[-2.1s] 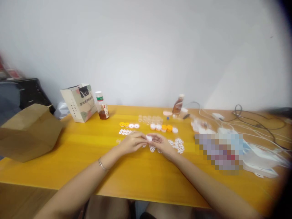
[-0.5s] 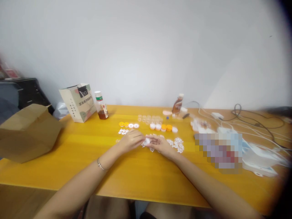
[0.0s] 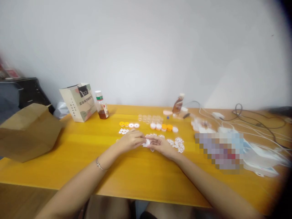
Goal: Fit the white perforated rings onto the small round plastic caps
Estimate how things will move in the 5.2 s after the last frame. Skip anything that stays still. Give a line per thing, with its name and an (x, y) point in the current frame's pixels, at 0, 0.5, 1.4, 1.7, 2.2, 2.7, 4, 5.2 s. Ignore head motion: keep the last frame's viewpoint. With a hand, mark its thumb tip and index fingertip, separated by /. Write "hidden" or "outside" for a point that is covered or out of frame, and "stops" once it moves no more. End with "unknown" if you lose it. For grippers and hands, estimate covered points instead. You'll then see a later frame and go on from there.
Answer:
white round plastic cap: (147, 142) (147, 141) (148, 141) (147, 140) (148, 140) (148, 140) (148, 138) (161, 128)
left hand: (144, 142)/(146, 142) (143, 143)/(147, 142) (140, 141)/(150, 139) (140, 141)/(150, 138) (139, 141)/(150, 139) (142, 141)/(150, 139) (147, 142)/(149, 135) (152, 127)/(155, 125)
right hand: (148, 147)/(144, 139) (150, 144)/(149, 137) (150, 143)/(149, 140) (150, 143)/(149, 139) (150, 142)/(149, 139) (150, 143)/(150, 137) (150, 143)/(149, 134) (160, 130)/(163, 125)

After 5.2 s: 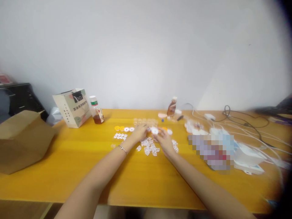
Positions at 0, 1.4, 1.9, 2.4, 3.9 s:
white round plastic cap: (155, 131) (160, 127) (152, 131) (149, 134) hidden
orange round plastic cap: hidden hidden (140, 128) (140, 135) (145, 140)
left hand: (147, 130)/(149, 128) (158, 131)/(160, 129) (137, 127)/(138, 128) (138, 133)/(140, 131) (143, 142)/(148, 136)
right hand: (153, 133)/(157, 128) (159, 129)/(162, 125) (151, 134)/(153, 128) (148, 137)/(149, 131) (147, 143)/(144, 137)

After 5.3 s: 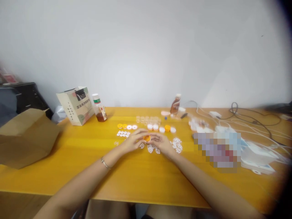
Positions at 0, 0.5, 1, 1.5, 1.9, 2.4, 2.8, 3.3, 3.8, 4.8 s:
orange round plastic cap: (147, 138) (147, 138) (146, 140) (147, 142) (147, 141) (147, 142) (147, 142) (145, 141) (141, 135) (136, 159)
left hand: (145, 140)/(151, 134) (146, 140)/(149, 136) (146, 142)/(148, 138) (144, 144)/(151, 139) (145, 143)/(149, 139) (145, 144)/(150, 139) (145, 144)/(149, 140) (145, 144)/(147, 139) (142, 139)/(141, 134) (144, 143)/(143, 142)
right hand: (149, 142)/(148, 134) (150, 141)/(146, 138) (147, 143)/(144, 140) (147, 145)/(143, 141) (148, 144)/(143, 139) (148, 145)/(144, 141) (148, 146)/(143, 140) (146, 145)/(143, 140) (147, 144)/(144, 138) (147, 144)/(147, 137)

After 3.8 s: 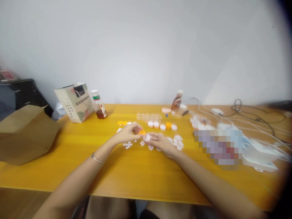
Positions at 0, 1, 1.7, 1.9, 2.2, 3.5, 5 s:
orange round plastic cap: (142, 133) (136, 157) stops
left hand: (143, 136)/(142, 132) (144, 140)/(144, 139) (146, 139)/(145, 138) (147, 139)/(147, 138) (148, 139)/(148, 139) (149, 137)/(148, 136) (145, 139)/(143, 141)
right hand: (147, 141)/(145, 135) (147, 142)/(148, 134) (149, 136)/(151, 136) (150, 134)/(153, 134) (151, 133)/(153, 134) (151, 134)/(153, 134) (150, 137)/(152, 132)

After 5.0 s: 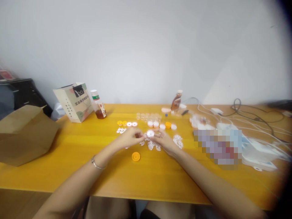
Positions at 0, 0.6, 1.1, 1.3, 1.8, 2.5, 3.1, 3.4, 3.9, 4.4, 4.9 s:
white round plastic cap: (150, 134) (150, 135) (148, 137) (149, 137) hidden hidden (146, 140) (147, 142) (147, 156) (147, 159) (146, 161)
orange round plastic cap: (136, 156) (142, 134) (144, 132) (146, 134) (146, 138) (147, 139) (146, 138) (147, 139) (147, 154) (147, 157) (146, 157)
white perforated ring: hidden hidden hidden hidden hidden hidden hidden hidden hidden (167, 138) (159, 127)
left hand: (144, 139)/(143, 141) (141, 136)/(145, 131) (142, 135)/(146, 130) (145, 137)/(149, 131) (144, 141)/(153, 135) (146, 141)/(150, 136) (146, 141)/(151, 138) (146, 143)/(151, 140) (143, 153)/(148, 150) (142, 159)/(151, 154) (142, 142)/(145, 139)
right hand: (150, 137)/(152, 132) (149, 138)/(151, 133) (148, 139)/(150, 135) (148, 140)/(150, 135) (148, 142)/(149, 137) (147, 142)/(149, 137) (148, 140)/(152, 134) (147, 141)/(151, 136) (169, 128)/(172, 129) (168, 139)/(171, 138) (159, 128)/(161, 131)

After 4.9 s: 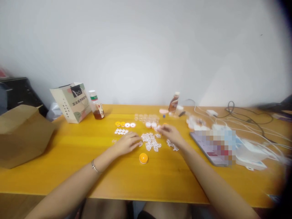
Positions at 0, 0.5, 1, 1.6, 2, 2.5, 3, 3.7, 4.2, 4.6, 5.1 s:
white perforated ring: (156, 128) (146, 134) (145, 138) (144, 139) (143, 139) (143, 138) (144, 139) (143, 138) (143, 138) (144, 139) (152, 131)
white perforated ring: (141, 144) (141, 142) (142, 138) (142, 139) (141, 139) (142, 138) (142, 139) (142, 138) (142, 138) (143, 138) (152, 131)
left hand: (140, 143)/(143, 140) (139, 145)/(142, 145) (140, 139)/(144, 136) (140, 138)/(144, 136) (140, 139)/(144, 137) (140, 138)/(142, 136) (142, 140)/(143, 137) (143, 139)/(143, 136) (143, 138)/(142, 136) (141, 137)/(143, 131) (147, 150)/(151, 145)
right hand: (157, 129)/(159, 132) (148, 134)/(149, 137) (145, 138)/(145, 139) (144, 141)/(144, 142) (144, 141)/(145, 141) (145, 139)/(145, 140) (145, 138)/(145, 139) (145, 139)/(144, 140) (144, 139)/(145, 141) (146, 137)/(145, 140) (152, 131)/(154, 128)

